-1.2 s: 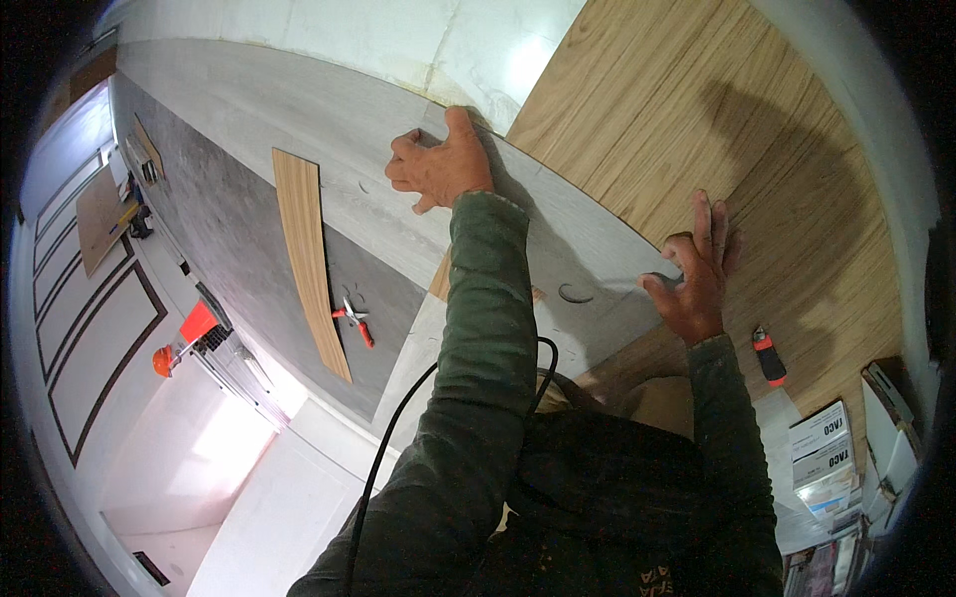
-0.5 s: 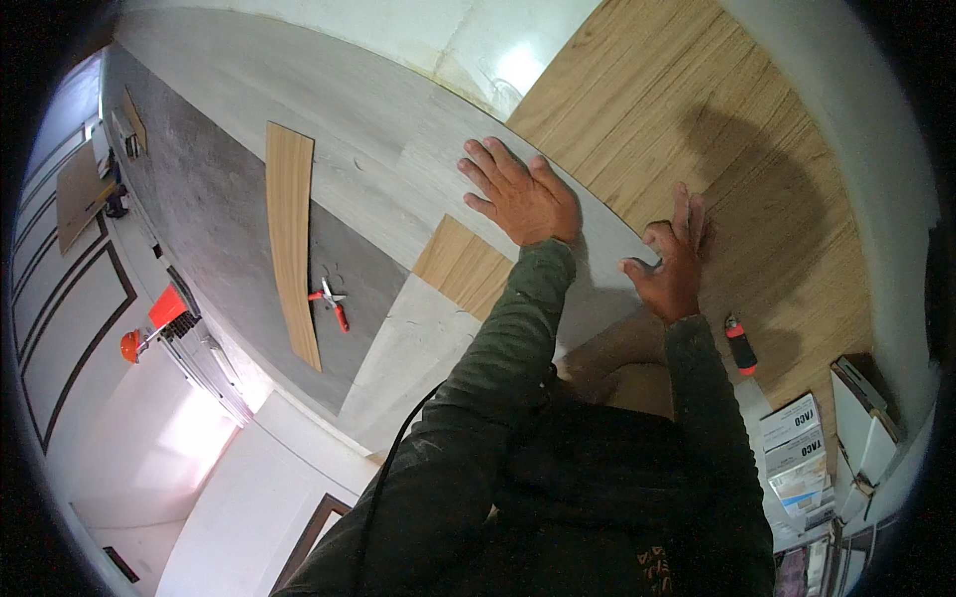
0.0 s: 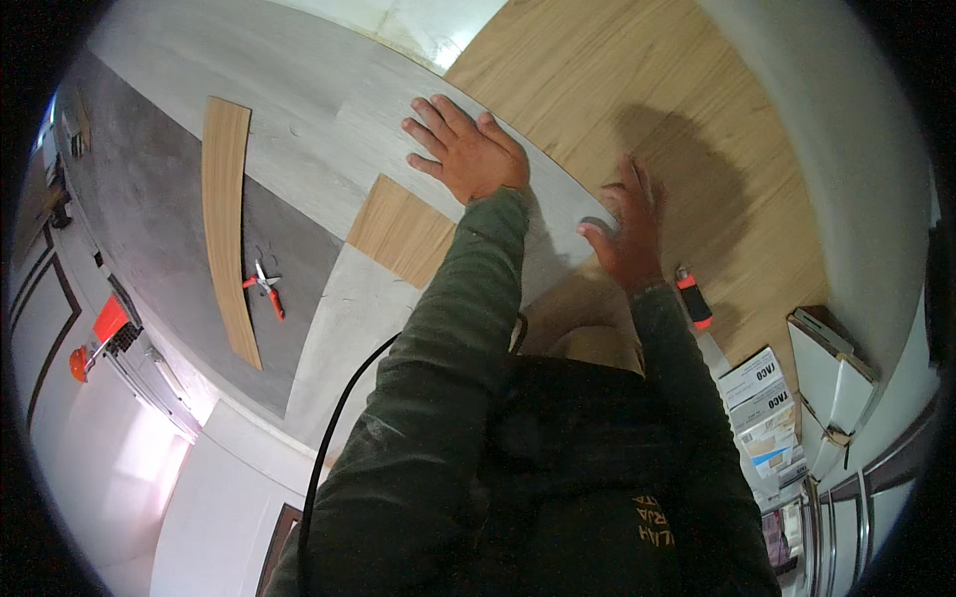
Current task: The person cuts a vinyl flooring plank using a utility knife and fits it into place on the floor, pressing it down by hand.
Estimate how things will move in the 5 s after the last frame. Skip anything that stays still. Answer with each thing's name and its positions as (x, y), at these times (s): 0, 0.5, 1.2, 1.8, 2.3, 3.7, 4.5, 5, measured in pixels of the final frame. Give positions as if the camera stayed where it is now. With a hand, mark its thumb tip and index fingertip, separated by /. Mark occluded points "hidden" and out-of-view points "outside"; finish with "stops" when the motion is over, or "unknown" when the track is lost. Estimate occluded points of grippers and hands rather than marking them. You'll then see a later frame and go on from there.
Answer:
red and black utility knife: (693, 298) (690, 287) (477, 101) (474, 101) (468, 98) (520, 136) (555, 169) (567, 179)
grey vinyl plank: (448, 179) (446, 164) (429, 168) stops
left hand: (483, 117)/(433, 100) (479, 113)/(433, 97) (489, 125)/(437, 117) (495, 126)/(442, 119) (494, 130)/(443, 120) (475, 125)/(435, 114) unknown
right hand: (594, 227)/(614, 204) (685, 295)/(702, 279) (484, 116)/(497, 113) (486, 115)/(501, 118) (467, 118)/(492, 128) (519, 147)/(543, 159) (551, 181)/(570, 188) (563, 190)/(580, 195)

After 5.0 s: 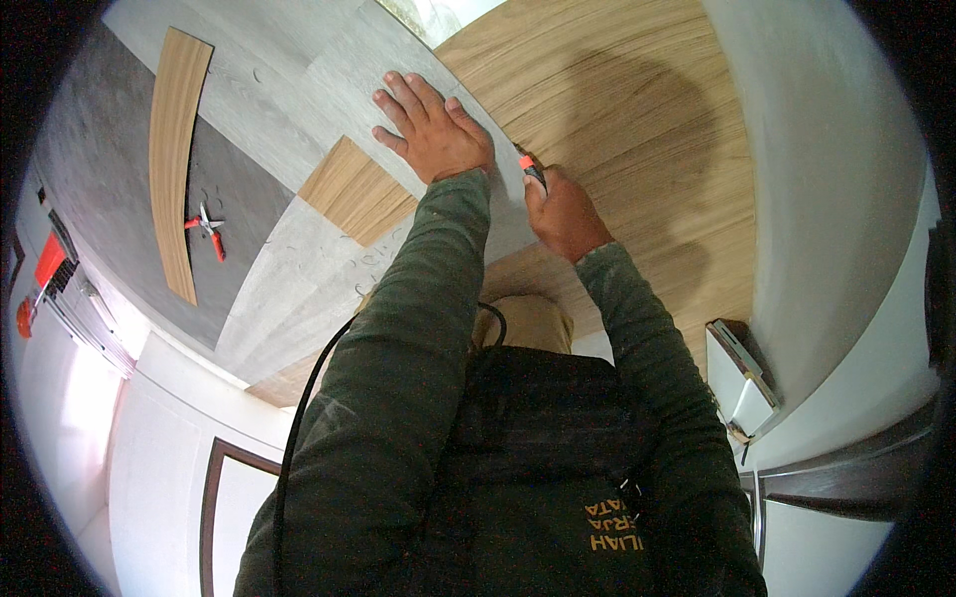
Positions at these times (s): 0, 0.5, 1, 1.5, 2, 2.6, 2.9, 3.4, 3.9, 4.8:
red and black utility knife: (535, 175) (535, 176) (536, 177) (554, 190) (627, 264) (631, 278) stops
grey vinyl plank: (397, 137) (397, 137) (397, 137) (397, 137) (406, 135) (275, 168) (282, 173) (282, 173) (282, 173) hidden
wide oak-look vinyl plank: (491, 54) (491, 54) (491, 54) (491, 54) (491, 54) (491, 54) (493, 72) (494, 86) (337, 75) (323, 411)
left hand: (455, 100)/(410, 75) (455, 100)/(413, 75) (456, 101)/(413, 77) (455, 101)/(410, 77) (482, 95)/(408, 73) (372, 122)/(315, 97) (476, 150)/(410, 72) (435, 118)/(385, 67) (262, 114)/(259, 118) (221, 409)/(218, 403)
right hand: (527, 181)/(541, 185) (528, 183)/(544, 188) (531, 183)/(544, 190) (548, 198)/(552, 195) (612, 259)/(637, 248) (576, 235)/(599, 215) (559, 208)/(586, 187) (560, 209)/(585, 186) (559, 207)/(581, 184) (598, 368)/(638, 368)

